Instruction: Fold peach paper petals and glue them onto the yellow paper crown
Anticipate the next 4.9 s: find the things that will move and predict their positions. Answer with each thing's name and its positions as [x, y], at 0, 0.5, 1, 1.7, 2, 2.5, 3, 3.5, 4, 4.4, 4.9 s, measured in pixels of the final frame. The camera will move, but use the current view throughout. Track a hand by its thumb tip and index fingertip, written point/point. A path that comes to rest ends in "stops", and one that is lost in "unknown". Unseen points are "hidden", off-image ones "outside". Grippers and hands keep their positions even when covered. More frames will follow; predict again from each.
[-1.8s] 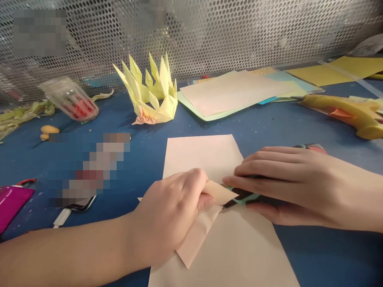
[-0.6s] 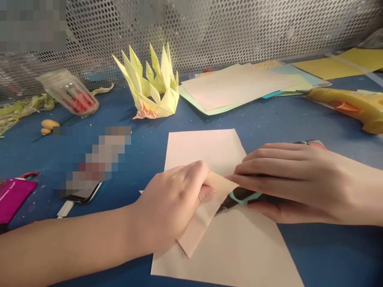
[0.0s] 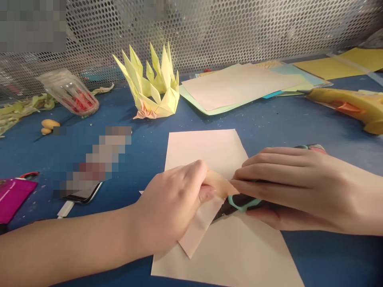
teal and black utility knife: [269, 182] [266, 172] [254, 166] [260, 167] [261, 168] [262, 171] [263, 171] [263, 173] [264, 175] stops
left hand: [204, 183]/[202, 195] [205, 193]/[190, 200] [211, 189]/[206, 201] [217, 190]/[210, 198] [215, 190]/[209, 196] [211, 187]/[203, 198] [212, 188]/[206, 197] [208, 191]/[213, 195] [211, 191]/[216, 183] [210, 192]/[217, 192] [211, 193]/[216, 191]
right hand: [256, 207]/[234, 189] [255, 192]/[233, 179] [247, 186]/[226, 177] [250, 192]/[227, 181] [251, 192]/[229, 183] [252, 198]/[229, 183] [251, 196]/[228, 183] [252, 195]/[229, 185] [251, 197]/[228, 185] [256, 202]/[228, 190] [256, 202]/[229, 190]

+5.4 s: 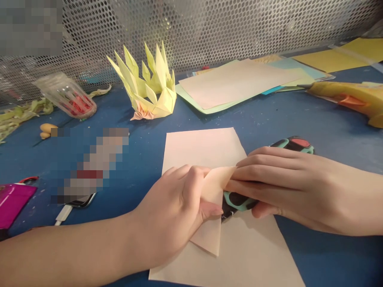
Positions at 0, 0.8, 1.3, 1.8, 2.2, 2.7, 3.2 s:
teal and black utility knife: [262, 179] [258, 183] [256, 188] [254, 196] [253, 197] [263, 144] [293, 112]
small peach paper square: [206, 210] [206, 211] [206, 211] [206, 210] [206, 212] [199, 226] [199, 226]
narrow peach paper strip: hidden hidden hidden hidden hidden [193, 174] [223, 181]
left hand: [209, 195]/[214, 194] [209, 194]/[214, 187] [212, 194]/[214, 183] [214, 195]/[215, 182] [209, 194]/[214, 186] [195, 161]/[198, 157] [232, 195]/[190, 203]
right hand: [252, 207]/[227, 192] [254, 208]/[227, 193] [257, 207]/[226, 193] [258, 212]/[228, 197] [259, 208]/[226, 199] [266, 153]/[237, 142] [271, 112]/[269, 105]

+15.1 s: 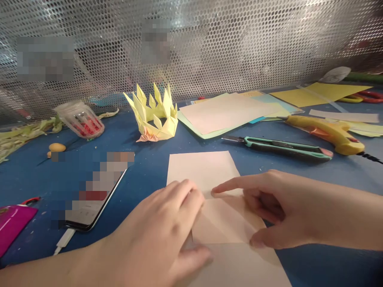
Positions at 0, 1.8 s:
small peach paper square: [223, 222] [217, 199]
left hand: [205, 243]/[200, 223] [198, 234]/[211, 221]

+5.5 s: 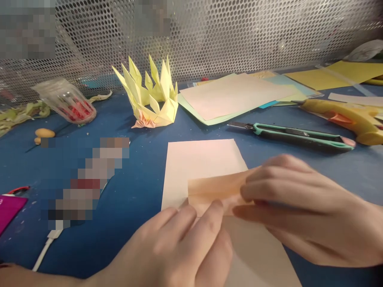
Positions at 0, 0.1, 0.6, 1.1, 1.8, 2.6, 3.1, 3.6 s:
small peach paper square: [220, 198] [224, 193] [231, 217] [226, 228] [224, 225] [222, 219] [224, 218] [226, 216]
left hand: [206, 235]/[217, 223] [208, 238]/[222, 223] [240, 273]/[220, 207] [204, 225]/[216, 216] [212, 276]/[238, 255] unknown
right hand: [259, 203]/[246, 217] [264, 182]/[242, 192] [252, 191]/[237, 199] [252, 239]/[252, 247] [236, 233]/[233, 238] [229, 218]/[228, 223] [225, 211]/[228, 200] [231, 201]/[235, 192]

